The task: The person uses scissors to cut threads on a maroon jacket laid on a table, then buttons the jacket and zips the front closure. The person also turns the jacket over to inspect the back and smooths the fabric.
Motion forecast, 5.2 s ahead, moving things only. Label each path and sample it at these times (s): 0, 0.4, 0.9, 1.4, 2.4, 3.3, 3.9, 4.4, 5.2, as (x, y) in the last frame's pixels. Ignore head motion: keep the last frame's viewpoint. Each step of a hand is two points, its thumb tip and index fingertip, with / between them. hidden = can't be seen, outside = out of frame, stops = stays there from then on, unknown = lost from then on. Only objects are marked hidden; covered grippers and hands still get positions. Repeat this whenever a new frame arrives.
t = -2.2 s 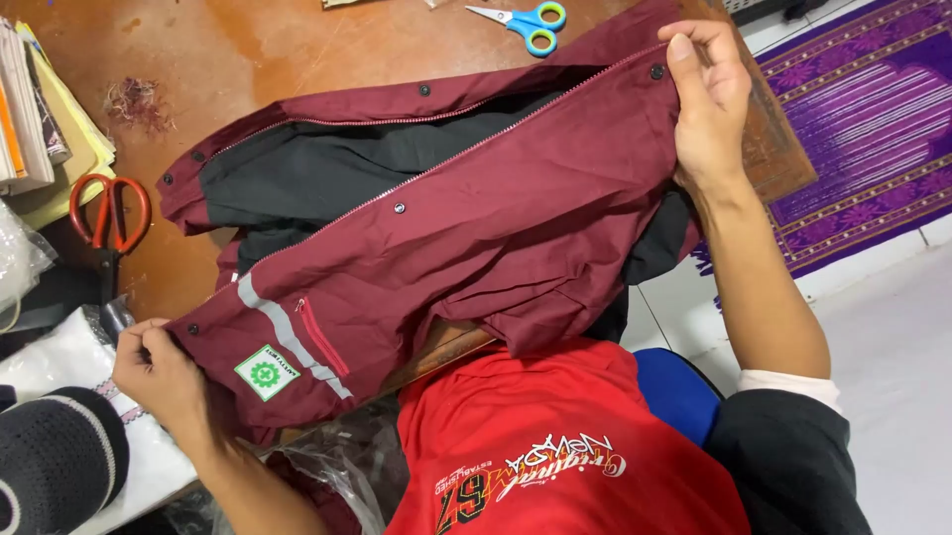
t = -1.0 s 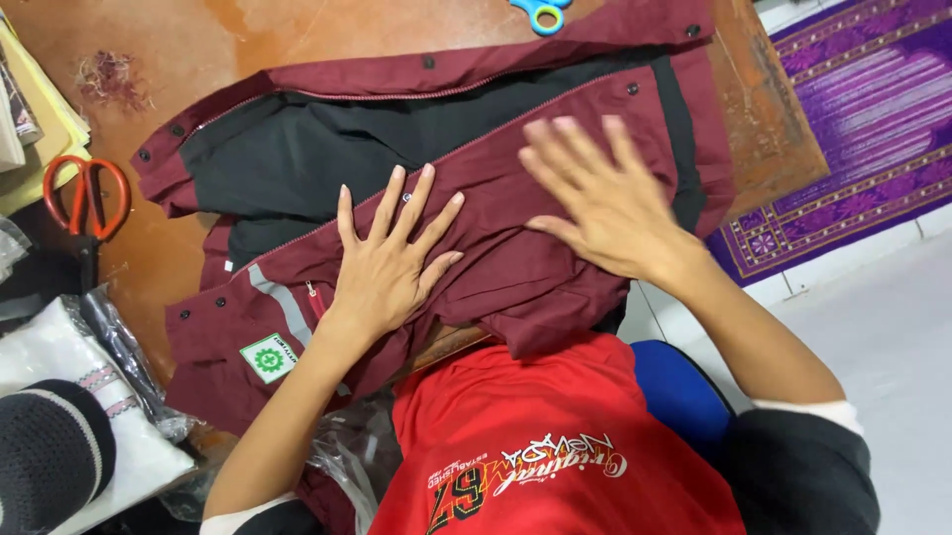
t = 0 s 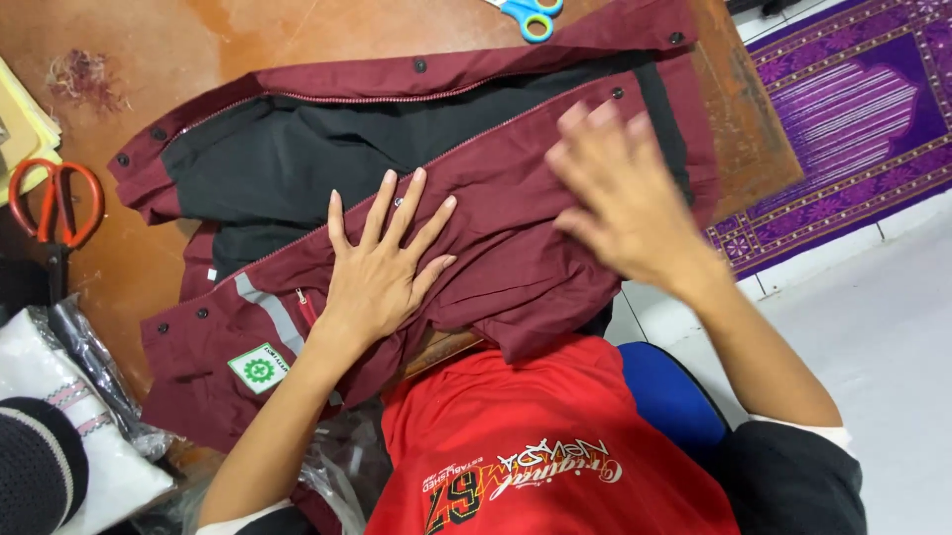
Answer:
maroon jacket: (439, 208) (432, 210) (419, 221) (420, 222) (433, 210) (435, 250) (424, 244) (418, 247) (443, 255)
left hand: (452, 257)/(454, 198) (452, 255)/(454, 198) (451, 256)/(450, 199) (449, 258)/(447, 200) (148, 101)/(155, 114) (267, 290)/(259, 284) (250, 321)/(244, 309) (147, 332)/(138, 343) (235, 345)/(247, 326)
right hand: (559, 219)/(552, 150) (650, 136)/(677, 58) (487, 231)/(470, 167) (691, 127)/(739, 61) (559, 40)/(575, 48) (589, 183)/(587, 156) (578, 188)/(586, 190) (633, 198)/(630, 186) (664, 165)/(657, 166)

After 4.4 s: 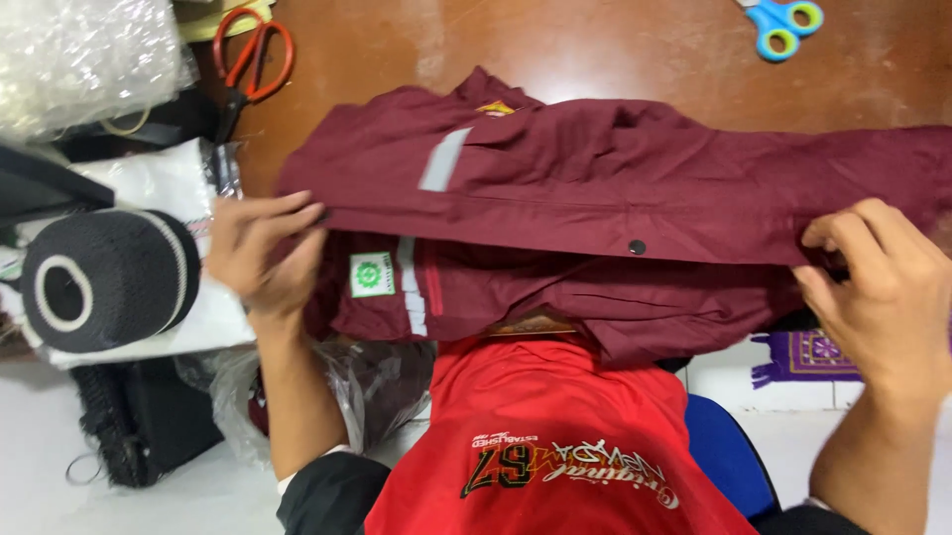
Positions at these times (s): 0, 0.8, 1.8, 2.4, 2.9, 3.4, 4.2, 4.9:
maroon jacket: (580, 223) (589, 239) (582, 223) (587, 233) (583, 247) (590, 242) (573, 237) (577, 241)
left hand: (318, 205)/(311, 212) (364, 246)/(379, 233) (531, 153)/(525, 113) (524, 217)/(540, 194) (536, 262)/(530, 190) (588, 246)/(598, 184) (588, 244)/(584, 167) (575, 210)/(599, 192)
right hand: (807, 258)/(816, 245) (862, 237)/(855, 236) (601, 228)/(642, 139) (618, 261)/(625, 256) (597, 266)/(633, 248) (601, 269)/(601, 203) (591, 232)/(597, 195) (595, 228)/(604, 203)

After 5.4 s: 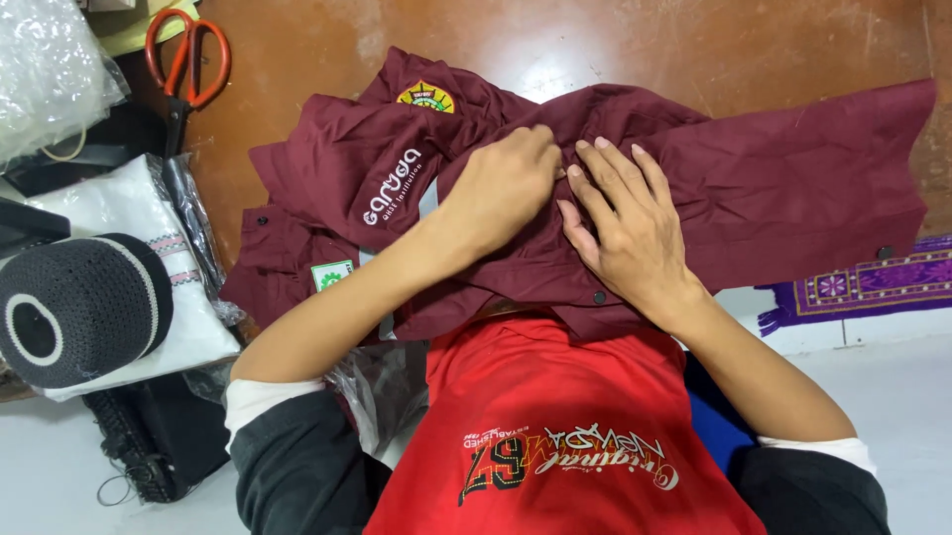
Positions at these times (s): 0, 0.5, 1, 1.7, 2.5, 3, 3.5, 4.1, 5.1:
small blue and green scissors: hidden hidden hidden hidden hidden hidden outside (677, 123) (599, 191)
left hand: (554, 164)/(546, 167) (552, 153)/(545, 156) (551, 177)/(549, 172) (551, 178)/(551, 168) (542, 167)/(540, 167) (536, 159)/(533, 169) (545, 182)/(541, 176) (533, 184)/(533, 183) (523, 186)/(526, 183)
right hand: (561, 199)/(570, 172) (564, 199)/(572, 172) (564, 200)/(570, 172) (561, 202)/(569, 173) (586, 170)/(585, 138) unknown

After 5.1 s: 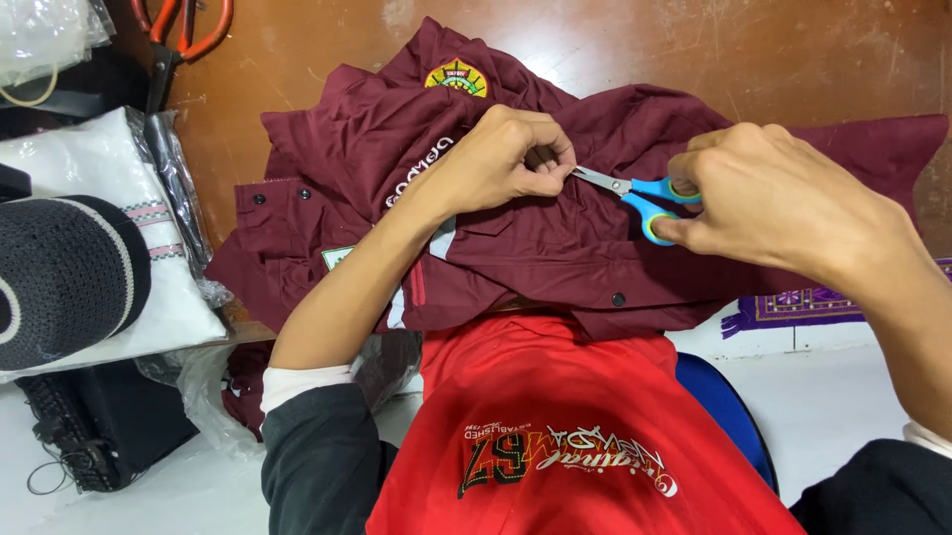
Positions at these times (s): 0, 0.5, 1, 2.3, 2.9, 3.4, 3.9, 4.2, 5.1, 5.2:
maroon jacket: (568, 208) (570, 210) (571, 209) (573, 211) (568, 219) stops
small blue and green scissors: (641, 195) (641, 194) (645, 186) (646, 183) (712, 95) outside (729, 13) (724, 25) (721, 17) (720, 16)
left hand: (553, 181)/(558, 179) (558, 184)/(558, 180) (568, 172)/(564, 170) (566, 175)/(565, 172) (554, 120)/(557, 111) (208, 14)/(211, 17) (242, 25)/(249, 7) (407, 83)/(424, 66) (539, 239)/(503, 189) (519, 231)/(488, 191)
right hand: (661, 229)/(700, 214) (660, 226)/(716, 211) (670, 213)/(714, 189) (681, 211)/(722, 191) (736, 121)/(757, 106) (728, 13)/(766, 9) (721, 37)/(755, 39) (718, 42)/(748, 39) (715, 39)/(745, 32) (714, 38)/(746, 31)

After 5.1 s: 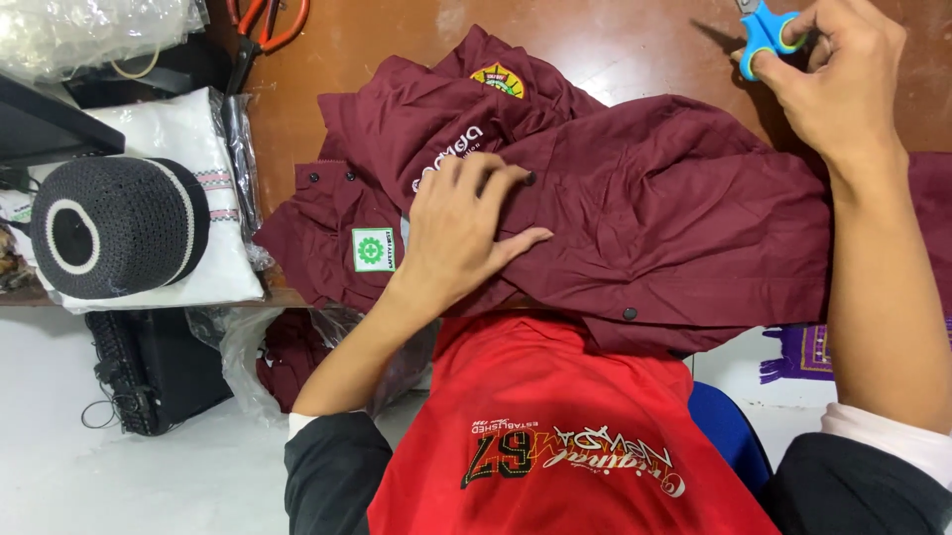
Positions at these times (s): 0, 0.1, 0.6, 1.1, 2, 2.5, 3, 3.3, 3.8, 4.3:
maroon jacket: (592, 220) (591, 218) (582, 216) (577, 222) (570, 215) (572, 212) (576, 211) (573, 209) (563, 209) (558, 209)
small blue and green scissors: (763, 30) (763, 29) (698, 80) (718, 57) (695, 60) stops
left hand: (551, 227)/(522, 176) (534, 219)/(508, 177) (451, 170)/(444, 187) (496, 160)/(475, 137) (428, 115)/(430, 150) (448, 133)/(465, 151) (464, 159)/(474, 176) (463, 141)/(473, 142) (438, 201)/(434, 180) (449, 211)/(442, 182)
right hand: (757, 52)/(788, 46) (756, 51)/(789, 45) (708, 110)/(732, 102) (723, 88)/(751, 56) (545, 162)/(504, 158) (541, 191)/(550, 191) (543, 169)/(562, 141) (556, 153)/(574, 129) (480, 211)/(465, 147) (466, 197)/(446, 178)

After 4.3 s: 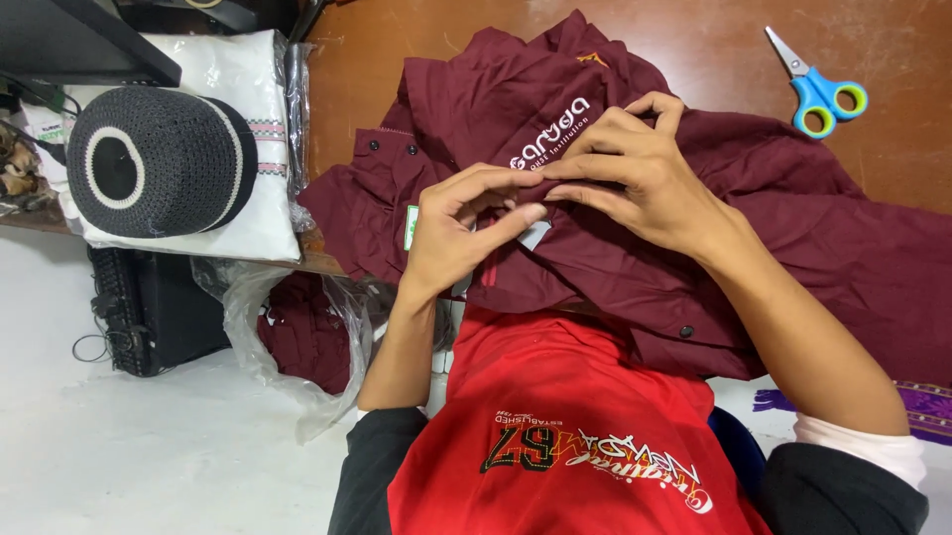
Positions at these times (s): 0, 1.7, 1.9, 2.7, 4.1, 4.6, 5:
right hand: (554, 196)/(538, 173) (558, 186)/(550, 176) (561, 186)/(560, 168) (599, 198)/(577, 184) (622, 223)/(639, 222) (659, 175)/(683, 155) (659, 176)/(687, 180)

